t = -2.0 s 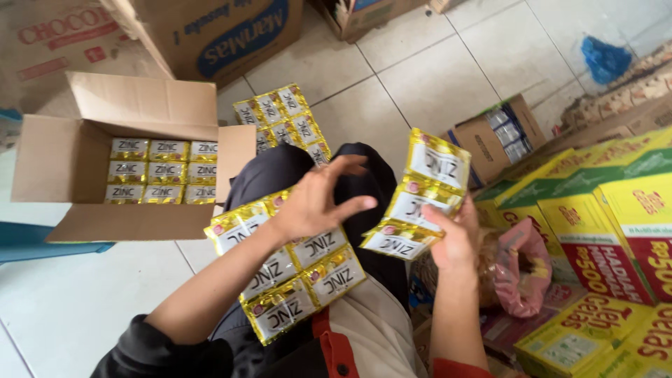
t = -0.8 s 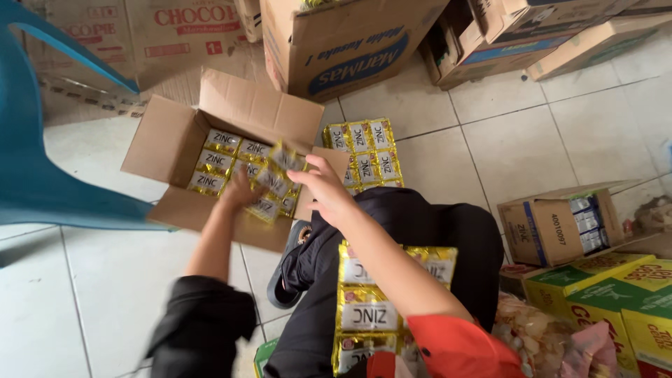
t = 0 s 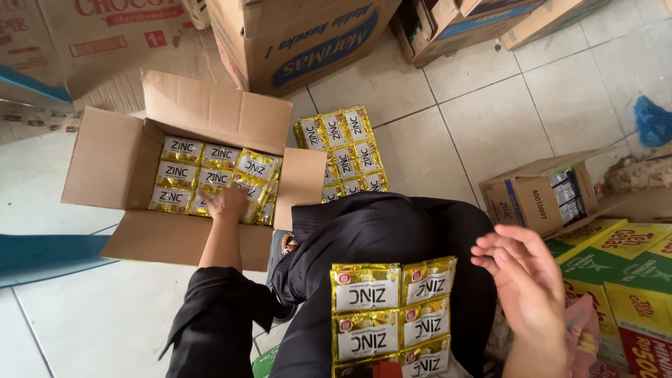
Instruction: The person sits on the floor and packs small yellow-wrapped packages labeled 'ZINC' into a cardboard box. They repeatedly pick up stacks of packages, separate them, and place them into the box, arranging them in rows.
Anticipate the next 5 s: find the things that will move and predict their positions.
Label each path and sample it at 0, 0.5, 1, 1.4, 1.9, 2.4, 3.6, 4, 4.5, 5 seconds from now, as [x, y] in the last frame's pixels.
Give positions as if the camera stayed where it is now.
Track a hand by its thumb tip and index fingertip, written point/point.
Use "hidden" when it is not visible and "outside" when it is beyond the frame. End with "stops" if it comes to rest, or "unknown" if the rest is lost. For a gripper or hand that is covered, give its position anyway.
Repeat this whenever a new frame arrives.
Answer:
yellow ZINC sachet sheet: [395, 328] [395, 328] [389, 325] [378, 322] [372, 326] [369, 332] [405, 301] [401, 296] [401, 297] [405, 300]
left hand: [244, 192]/[236, 190] [251, 212]/[235, 183] [293, 184]/[284, 169] [307, 274]/[316, 296] [358, 371]/[338, 322] outside/[349, 348] [372, 337]/[356, 284] [373, 359]/[385, 335] [383, 358]/[387, 344] [390, 353]/[386, 347]
right hand: [501, 254]/[501, 228] [509, 261]/[507, 239] [439, 287]/[450, 256] [419, 319]/[416, 290] [408, 365]/[397, 315] outside/[391, 331] [431, 343]/[426, 293] [406, 370]/[410, 349] [394, 359]/[394, 343] [409, 353]/[402, 349]

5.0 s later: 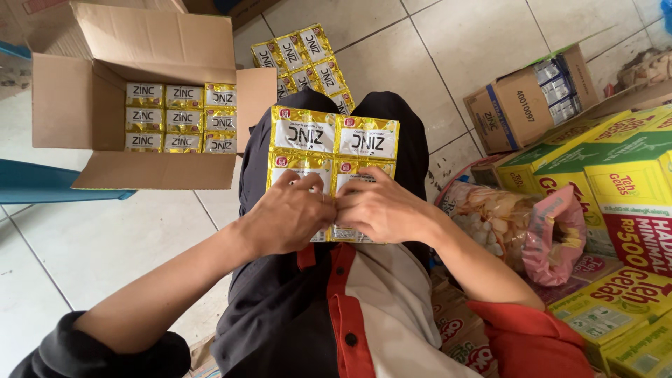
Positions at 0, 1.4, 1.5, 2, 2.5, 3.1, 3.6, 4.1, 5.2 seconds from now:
yellow ZINC sachet sheet: [334, 173] [336, 193] [335, 200] [334, 213] [400, 165] [343, 201] [343, 210] [343, 229] [307, 221]
left hand: [327, 229]/[325, 225] [339, 171]/[326, 147] [338, 177]/[327, 159] [347, 200]/[349, 192] [379, 154]/[366, 155] [320, 276]/[322, 244] [343, 196]/[337, 151] [347, 211]/[345, 193] [324, 198]/[336, 189]
right hand: [349, 229]/[343, 227] [353, 174]/[359, 143] [351, 178]/[363, 155] [359, 204]/[372, 189] [411, 148]/[409, 149] [373, 271]/[363, 232] [358, 192]/[356, 152] [362, 213]/[372, 194] [397, 212]/[398, 198]

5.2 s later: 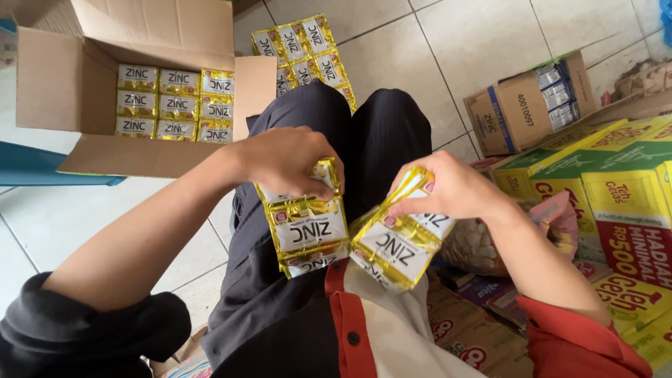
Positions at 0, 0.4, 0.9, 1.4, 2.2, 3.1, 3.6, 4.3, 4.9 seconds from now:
yellow ZINC sachet sheet: [306, 220] [296, 187] [273, 175] [305, 151] [85, 73] [134, 94] stops
yellow ZINC sachet strip: [404, 233] [415, 196] [445, 182] [425, 142] [268, 40] [209, 33] [181, 102] [187, 108] [179, 101]
left hand: [323, 197]/[336, 188] [310, 158]/[315, 150] [269, 145]/[274, 134] [280, 128]/[280, 125] [64, 54]/[50, 50] [133, 108]/[98, 97] [160, 100]/[139, 89] [177, 123]/[166, 106] [243, 89]/[238, 74]
right hand: [397, 215]/[398, 200] [424, 172]/[425, 158] [465, 159]/[463, 150] [479, 112]/[465, 102] outside [175, 39]/[179, 11] [191, 150]/[177, 145] outside [320, 81]/[351, 68]

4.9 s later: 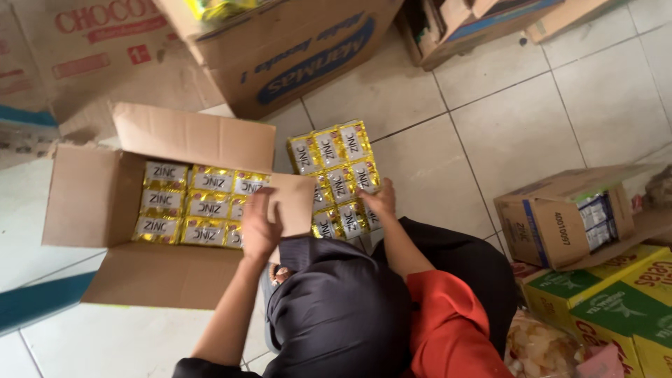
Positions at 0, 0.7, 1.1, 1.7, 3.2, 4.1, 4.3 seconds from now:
yellow ZINC sachet sheet: [338, 184] [338, 184] [336, 185] [420, 191] outside outside outside
left hand: [276, 205]/[272, 192] [320, 220]/[321, 211] [299, 235]/[299, 222] outside [391, 348]/[371, 304] outside outside
right hand: [352, 186]/[384, 172] [350, 187]/[366, 185] [350, 186]/[368, 166] [435, 175]/[449, 148] [401, 350]/[397, 301] outside outside/[453, 350]

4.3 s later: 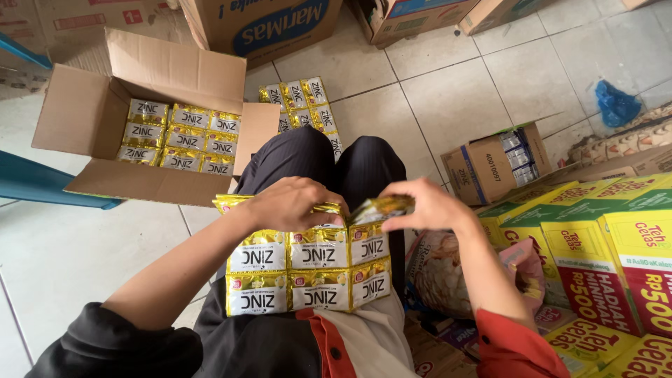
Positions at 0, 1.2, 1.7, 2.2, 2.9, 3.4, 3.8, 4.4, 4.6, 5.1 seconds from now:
yellow ZINC sachet sheet: [311, 252] [317, 244] [323, 238] [332, 215] [324, 218] [321, 218] [325, 213] [331, 283] [330, 267] [331, 268]
left hand: [341, 226]/[345, 219] [319, 219]/[326, 202] [326, 210]/[330, 193] [340, 183]/[333, 141] [348, 259]/[355, 225] [342, 264]/[354, 233] [349, 250]/[357, 226] [379, 273]/[366, 274] [375, 276]/[357, 257] [374, 278]/[379, 266]
right hand: [389, 229]/[384, 206] [372, 238]/[372, 223] [380, 231]/[380, 221] [385, 214]/[389, 198] [379, 242]/[381, 207] [377, 248]/[373, 212] [391, 224]/[399, 191] [392, 294]/[391, 259] [385, 281]/[380, 257] [385, 279]/[397, 270]

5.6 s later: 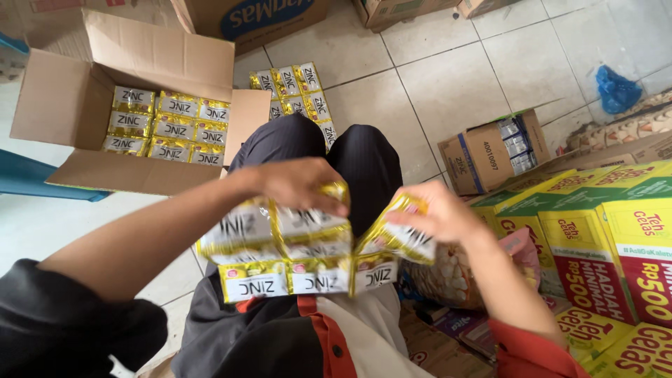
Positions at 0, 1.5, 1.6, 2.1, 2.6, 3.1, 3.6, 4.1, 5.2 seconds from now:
yellow ZINC sachet sheet: [284, 239] [307, 214] [310, 212] [307, 215] [308, 217] [303, 216] [305, 226] [301, 256] [293, 201]
yellow ZINC sachet strip: [397, 233] [178, 121] [166, 125] [202, 129] [204, 130] stops
left hand: [344, 213]/[338, 208] [176, 118]/[162, 105] [165, 122]/[146, 102] [202, 157]/[190, 136] [212, 133]/[184, 121] [233, 121]/[219, 105] [311, 179]/[311, 142] [300, 220]/[295, 216] [206, 153]/[211, 132]
right hand: [394, 220]/[393, 219] [258, 162]/[242, 123] [274, 158]/[260, 125] [322, 162]/[315, 133] [388, 188]/[388, 160] [324, 168]/[321, 140] [321, 193]/[334, 154] [327, 226]/[326, 211] [408, 189]/[403, 180]

